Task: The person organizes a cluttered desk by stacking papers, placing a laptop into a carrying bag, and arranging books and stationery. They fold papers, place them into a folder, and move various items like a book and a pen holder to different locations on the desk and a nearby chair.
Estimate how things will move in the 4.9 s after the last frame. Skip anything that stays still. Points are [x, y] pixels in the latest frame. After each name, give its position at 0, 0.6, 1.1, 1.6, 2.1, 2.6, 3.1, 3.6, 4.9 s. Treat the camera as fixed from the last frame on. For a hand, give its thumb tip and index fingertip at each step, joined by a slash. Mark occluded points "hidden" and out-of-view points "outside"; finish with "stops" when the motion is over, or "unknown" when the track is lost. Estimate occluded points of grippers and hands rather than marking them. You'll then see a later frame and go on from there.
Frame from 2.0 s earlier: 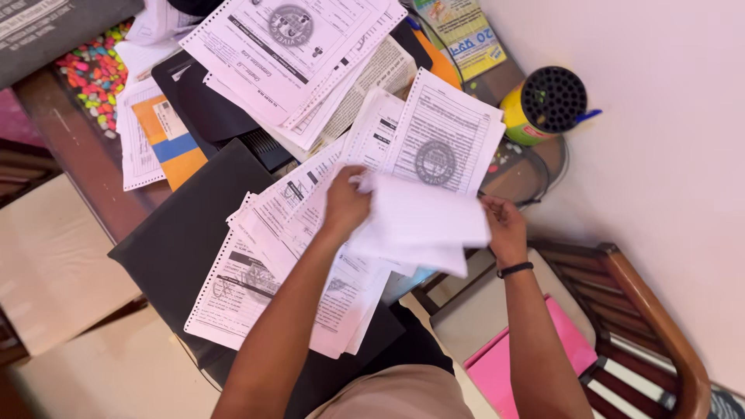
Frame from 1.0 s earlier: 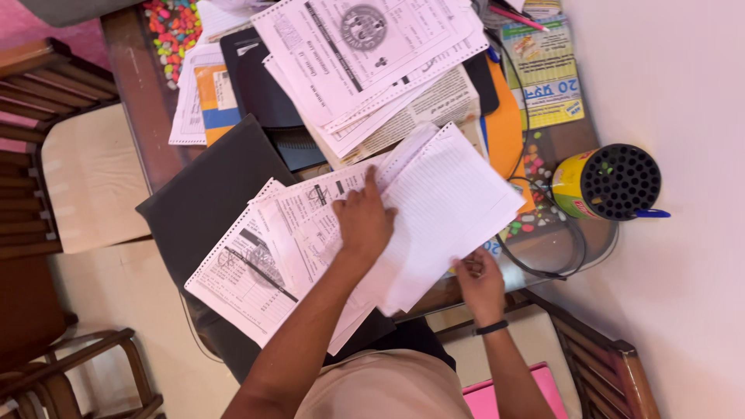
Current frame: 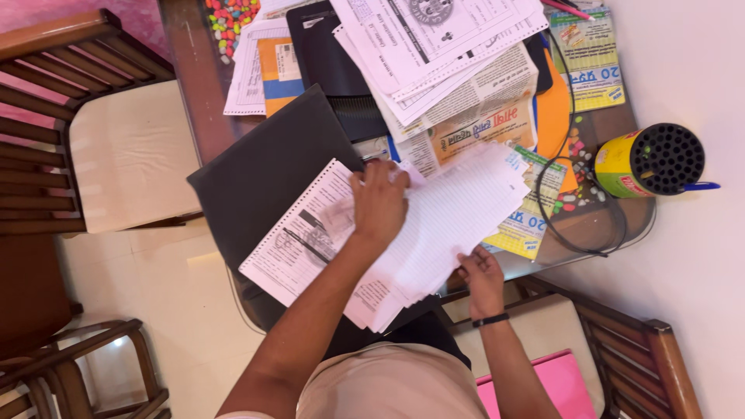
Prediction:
stack of papers with lined top sheet: [436, 233] [383, 229] [316, 263] [362, 265] [360, 269] [350, 266] [326, 285] [328, 292] [320, 274]
left hand: [401, 198]/[406, 182] [322, 229]/[320, 202] [260, 245]/[250, 231] [323, 249]/[311, 227] [318, 265]/[308, 237] [308, 275]/[308, 240] [283, 301]/[271, 281] [275, 309]/[258, 291] [265, 299]/[267, 272]
right hand: [461, 256]/[469, 246] [422, 271]/[434, 255] [393, 294]/[412, 281] [403, 283]/[409, 275] [391, 292]/[400, 272] [383, 283]/[394, 263] [366, 302]/[390, 279] [370, 302]/[392, 277] [390, 288]/[391, 268]

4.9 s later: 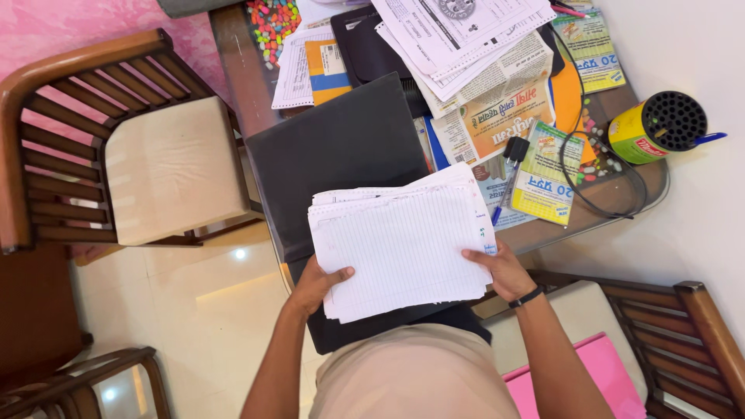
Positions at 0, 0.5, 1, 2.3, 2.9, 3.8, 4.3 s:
stack of papers with lined top sheet: [399, 247] [437, 186] [480, 42] [507, 61] [485, 254] [430, 234] [422, 239]
stack of printed forms with round seal: [460, 33] [460, 33] [460, 33] outside [512, 221] hidden hidden
left hand: [354, 271]/[347, 250] [391, 216]/[374, 200] [442, 73]/[414, 66] [464, 93]/[430, 85] [419, 264]/[410, 257] [379, 273]/[368, 269] [372, 278]/[359, 269]
right hand: [468, 253]/[463, 237] [508, 186]/[506, 170] [540, 33]/[542, 15] [579, 60]/[570, 43] [534, 235]/[542, 220] [481, 240]/[483, 223] [476, 243]/[475, 231]

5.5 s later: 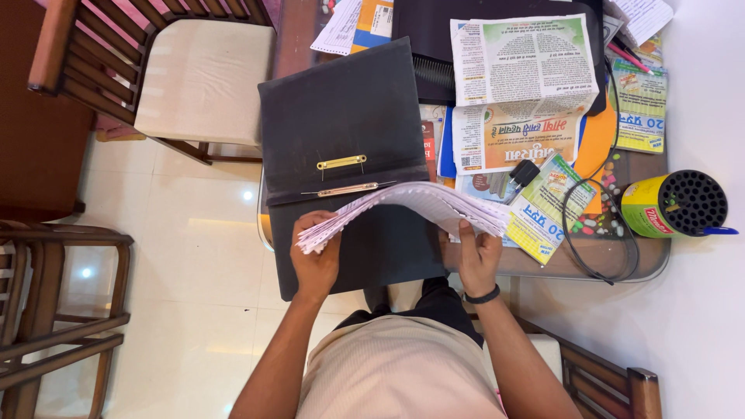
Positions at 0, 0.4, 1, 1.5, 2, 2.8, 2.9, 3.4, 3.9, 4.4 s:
stack of papers with lined top sheet: [405, 205] [404, 215] [395, 212] [392, 198] [355, 109] [361, 126] [355, 125] [355, 125] [355, 125] hidden
file folder, white outside and black inside: [347, 177] [347, 177] [347, 177] [347, 177] [360, 176] [355, 184] [348, 186] [345, 199] [324, 156] [352, 138]
left hand: [341, 228]/[328, 220] [339, 231]/[328, 219] [336, 228]/[320, 213] [329, 212]/[313, 198] [294, 109]/[274, 90] [293, 125]/[269, 106] [287, 149]/[270, 129] [315, 302]/[318, 266] [248, 159]/[247, 150] [292, 87]/[287, 71]
right hand: [460, 225]/[468, 208] [459, 226]/[468, 212] [446, 228]/[459, 212] [449, 213]/[460, 195] [404, 102]/[413, 88] [408, 120]/[426, 94] [397, 152]/[411, 128] [370, 294]/[360, 280] [340, 140]/[339, 130] [356, 63]/[353, 55]

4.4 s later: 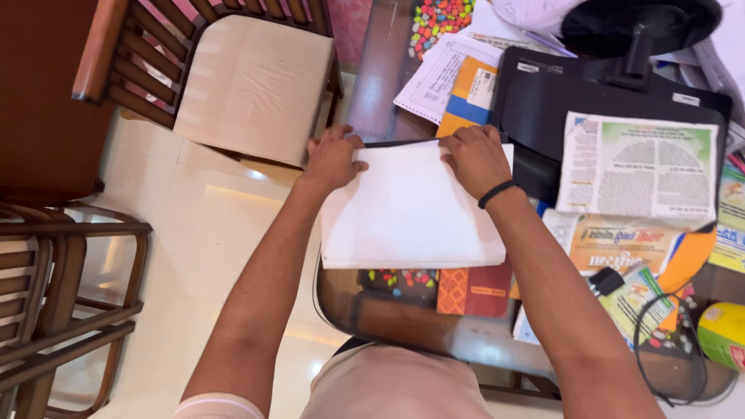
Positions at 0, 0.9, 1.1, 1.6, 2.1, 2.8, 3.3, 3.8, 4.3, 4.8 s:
file folder, white outside and black inside: [413, 207] [452, 259] [461, 281] [491, 382] outside outside outside stops
clear pen with blue cap: [570, 328] [570, 328] [570, 328] [570, 328] [570, 328] [570, 328] [570, 328] [570, 328] [570, 328] [517, 319]
pen with blue cap: hidden hidden hidden hidden hidden hidden hidden [462, 240] [455, 208] [573, 274]
left hand: [364, 167]/[360, 148] [365, 312]/[378, 301] [391, 380]/[406, 375] [382, 410]/[381, 371] outside outside outside outside [455, 221]/[458, 210] [439, 219]/[439, 217]
right hand: [445, 158]/[443, 149] [461, 320]/[480, 304] [444, 354]/[455, 324] outside outside outside outside outside [540, 329]/[537, 311] [541, 336]/[534, 321]

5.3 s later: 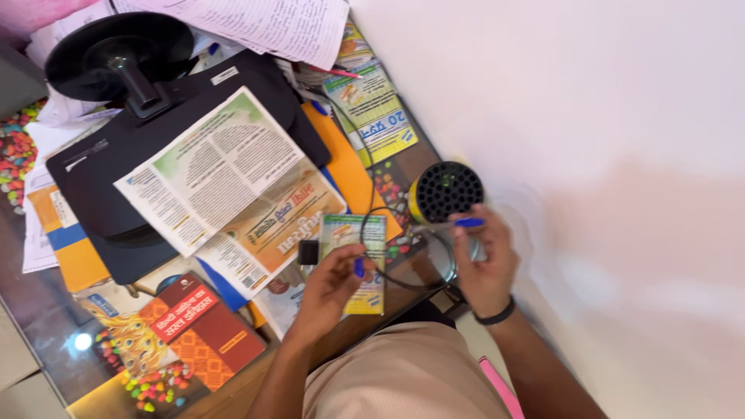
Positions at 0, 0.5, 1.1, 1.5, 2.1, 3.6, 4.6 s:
clear pen with blue cap: [468, 223] [483, 173] [484, 150] hidden hidden hidden [498, 150]
pen with blue cap: [360, 268] [447, 177] hidden hidden hidden hidden hidden
blue ballpoint pen: [319, 107] [319, 107] [319, 107] hidden hidden [407, 170] [444, 160]
pink pen: [342, 73] [342, 73] [342, 73] [342, 73] hidden [457, 93] [523, 192]
black pen: hidden hidden hidden [367, 28] [364, 42] [451, 57] [564, 196]
left hand: [359, 272]/[361, 251] [448, 183]/[446, 173] [459, 168]/[452, 145] [359, 84]/[359, 80] [350, 85]/[347, 85] [404, 176]/[395, 162] [456, 158]/[442, 148]
right hand: [460, 229]/[478, 207] [500, 170]/[505, 157] [488, 146]/[492, 127] [392, 67]/[394, 51] [362, 50]/[361, 43] [451, 119]/[457, 100] [512, 204]/[516, 198]

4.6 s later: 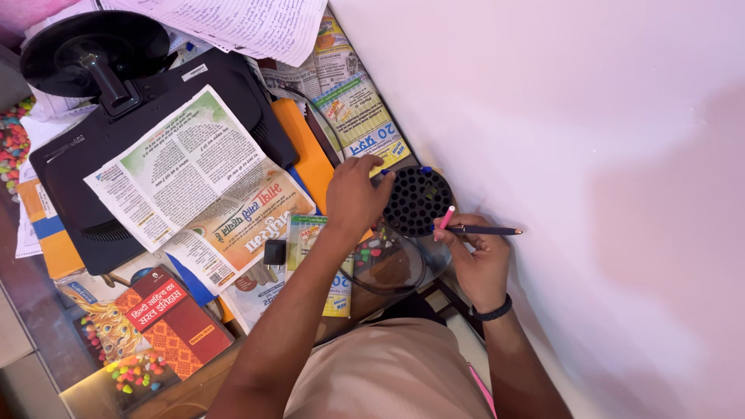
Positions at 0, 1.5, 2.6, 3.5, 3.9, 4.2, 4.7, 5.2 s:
pink pen: [445, 221] [361, 208] [380, 199] [382, 197] hidden hidden hidden hidden
black pen: [483, 230] [432, 203] [409, 190] [427, 204] [419, 199] hidden hidden hidden
black charger plug: [275, 253] [275, 253] [275, 253] [275, 253] [275, 253] [275, 253] [277, 223] [259, 228]
black cable: [390, 291] [390, 291] [390, 291] [390, 291] [390, 291] [390, 291] [327, 202] [337, 195]
left hand: [392, 173]/[380, 162] [380, 209]/[383, 200] [381, 198]/[376, 184] [383, 202]/[377, 191] [388, 201]/[383, 194] [391, 204]/[386, 196] [274, 226]/[258, 212] [252, 235]/[233, 221]
right hand: [439, 230]/[444, 224] [415, 207]/[415, 196] [406, 193]/[410, 182] [432, 208]/[432, 197] [425, 200]/[422, 189] [411, 204]/[413, 178] [325, 213]/[324, 204] [300, 68]/[300, 57]

